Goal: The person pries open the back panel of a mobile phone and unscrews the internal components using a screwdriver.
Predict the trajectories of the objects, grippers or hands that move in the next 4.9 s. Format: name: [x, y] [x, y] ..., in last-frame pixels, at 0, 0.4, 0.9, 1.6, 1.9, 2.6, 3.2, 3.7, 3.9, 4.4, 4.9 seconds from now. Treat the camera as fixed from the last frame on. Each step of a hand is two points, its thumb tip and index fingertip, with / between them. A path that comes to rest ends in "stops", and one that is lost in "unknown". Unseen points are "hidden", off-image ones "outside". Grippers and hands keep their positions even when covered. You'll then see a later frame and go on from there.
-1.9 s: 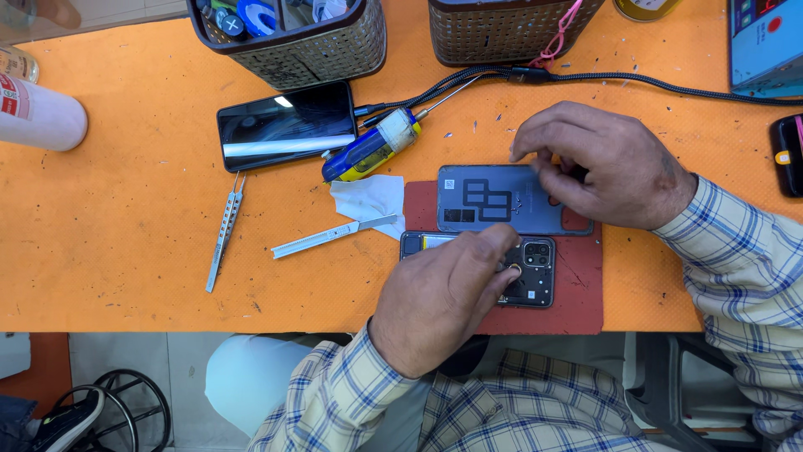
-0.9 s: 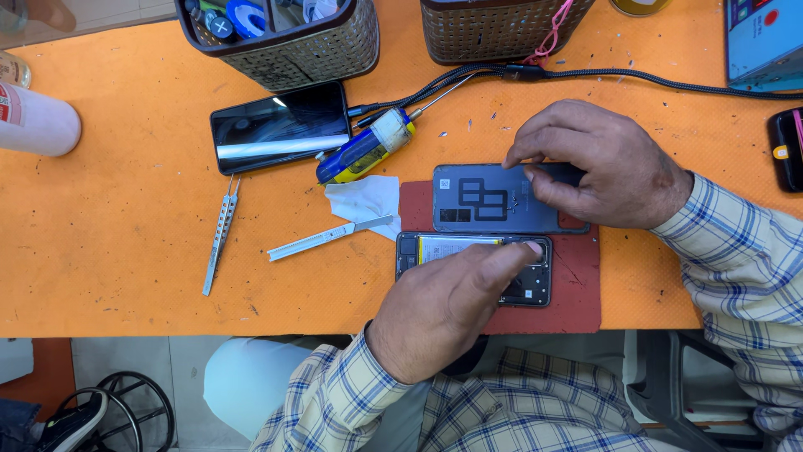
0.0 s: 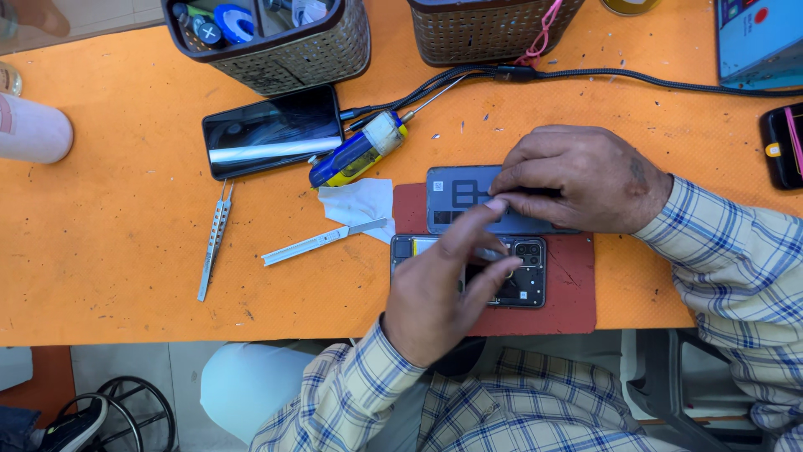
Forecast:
small precision screwdriver with red cap: [487, 254] [514, 257] hidden hidden hidden hidden [447, 210] [510, 254] [529, 259] hidden hidden
left hand: [509, 262]/[480, 201] [531, 280]/[523, 218] [529, 292]/[545, 253] [528, 281]/[533, 251] [543, 282]/[549, 250] [542, 284]/[561, 251] [476, 214]/[435, 172] [529, 262]/[495, 214] [543, 273]/[528, 219] [546, 279]/[568, 232] [549, 292]/[592, 242]
right hand: [510, 202]/[501, 189] [509, 203]/[497, 187] [513, 195]/[501, 180] [516, 173]/[518, 159] [516, 171]/[518, 158] [521, 177]/[519, 164] [519, 214]/[500, 194] [505, 208]/[501, 193] [506, 206]/[498, 191] [507, 200]/[500, 186] [507, 198]/[501, 184]

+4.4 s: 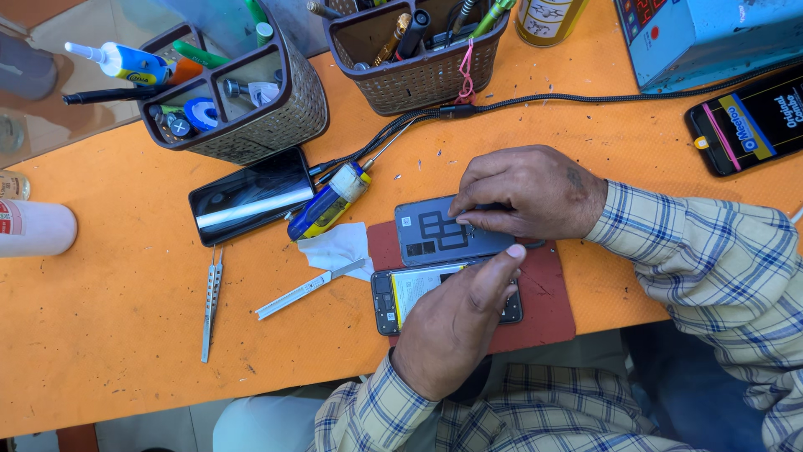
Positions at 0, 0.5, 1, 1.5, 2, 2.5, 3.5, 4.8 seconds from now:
small precision screwdriver with red cap: hidden hidden hidden hidden hidden hidden [391, 252] [514, 312]
left hand: [510, 295]/[509, 251] [510, 307]/[527, 258] [520, 310]/[539, 274] [521, 300]/[528, 265] [522, 305]/[531, 271] [513, 301]/[522, 269] [423, 258]/[359, 225] [526, 316]/[555, 312]

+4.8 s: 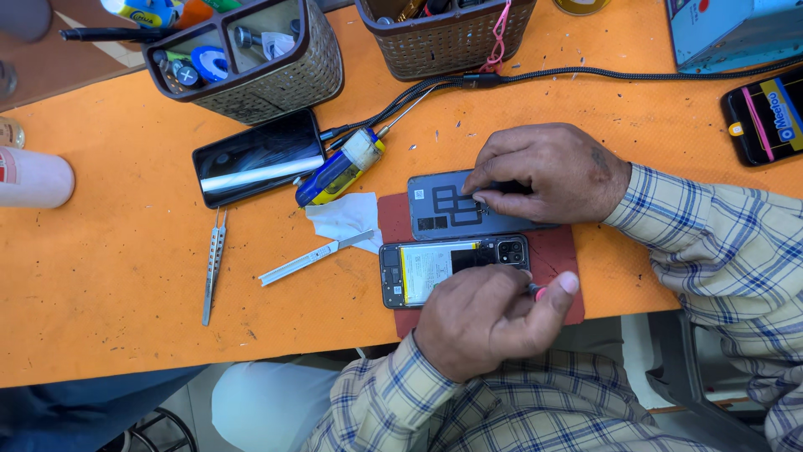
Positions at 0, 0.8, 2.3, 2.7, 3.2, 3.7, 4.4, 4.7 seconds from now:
small precision screwdriver with red cap: [532, 290] hidden [487, 249] [423, 199] [449, 286] [452, 292] [492, 314] hidden
left hand: [542, 295]/[579, 290] [531, 299]/[556, 271] [507, 270]/[469, 211] [455, 211]/[380, 168] [471, 294]/[416, 250] [475, 302]/[431, 262] [496, 335]/[518, 319] [491, 323]/[501, 308]
right hand: [488, 205]/[471, 192] [487, 203]/[474, 192] [488, 206]/[474, 193] [490, 226]/[473, 207] [483, 209]/[475, 200] stops

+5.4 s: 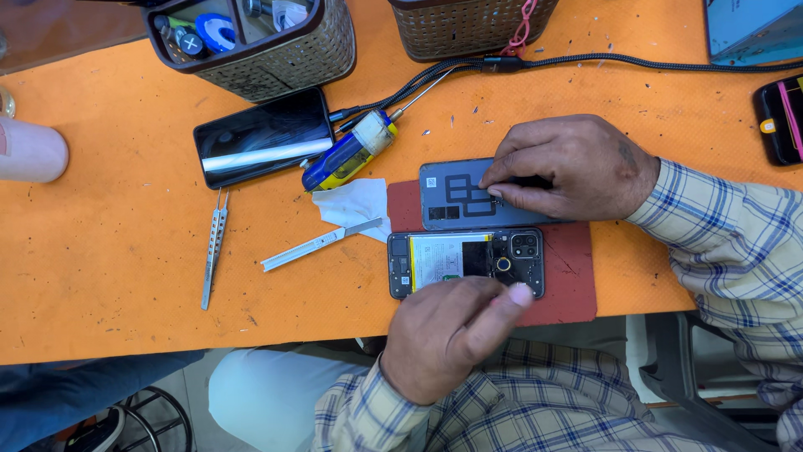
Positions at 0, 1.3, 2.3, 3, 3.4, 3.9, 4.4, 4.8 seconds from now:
small precision screwdriver with red cap: hidden hidden [458, 247] [563, 303] [568, 302] [555, 296] [543, 291] [534, 287]
left hand: [509, 319]/[529, 298] [498, 305]/[497, 268] [485, 257]/[419, 214] [549, 322]/[577, 297] [557, 318]/[599, 303] [554, 298]/[561, 266] [548, 305]/[573, 272] [550, 301]/[584, 275]

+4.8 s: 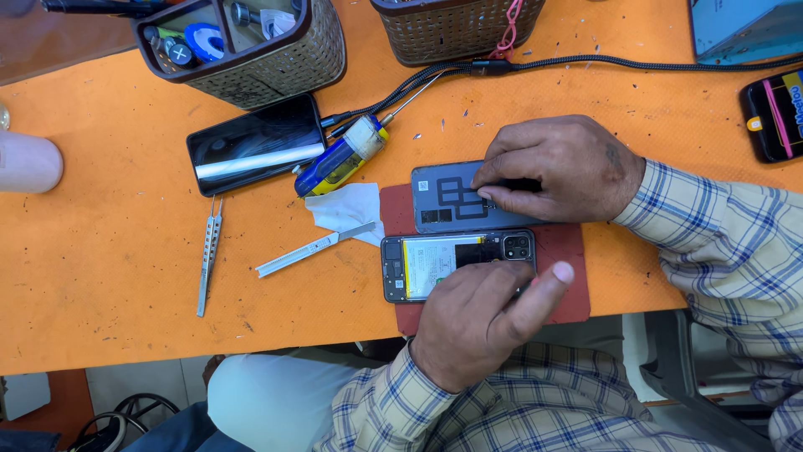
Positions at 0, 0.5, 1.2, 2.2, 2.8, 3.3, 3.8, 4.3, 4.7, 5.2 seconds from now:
small precision screwdriver with red cap: [522, 288] [472, 248] [412, 200] [510, 305] hidden hidden [546, 321] [525, 303] [509, 289] [404, 194]
left hand: [540, 301]/[570, 275] [534, 292]/[527, 251] [441, 206]/[365, 174] [536, 320]/[535, 290] [550, 339]/[558, 313] [554, 332]/[568, 297] [552, 336]/[569, 306] [543, 332]/[555, 298] [528, 303]/[511, 268] [434, 193]/[371, 158]
right hand: [490, 195]/[483, 184] [492, 196]/[485, 184] [487, 216]/[477, 197] [488, 206]/[478, 191] [489, 211]/[478, 192] [487, 211]/[477, 192] [490, 210]/[479, 192] [489, 209]/[479, 192] [488, 209]/[478, 192] [481, 221]/[469, 193]

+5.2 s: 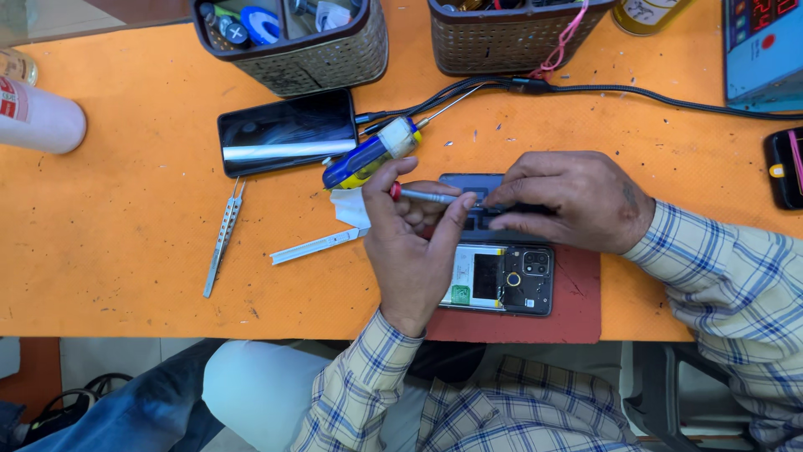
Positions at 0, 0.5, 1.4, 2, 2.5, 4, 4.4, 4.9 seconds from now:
small precision screwdriver with red cap: [433, 197] [348, 279] [380, 266] [438, 229] hidden hidden hidden hidden
opened phone with exposed battery: [477, 276] [477, 276] [515, 283] [524, 285] stops
left hand: [462, 199]/[406, 159] [364, 265]/[369, 256] [412, 269]/[387, 229] [463, 239]/[432, 183] [455, 264]/[470, 212] [490, 248]/[478, 207] stops
right hand: [502, 232]/[493, 203] [508, 216]/[501, 202] [509, 242]/[500, 204] [503, 253]/[493, 216] [501, 250]/[494, 212] [491, 244]/[483, 206] stops

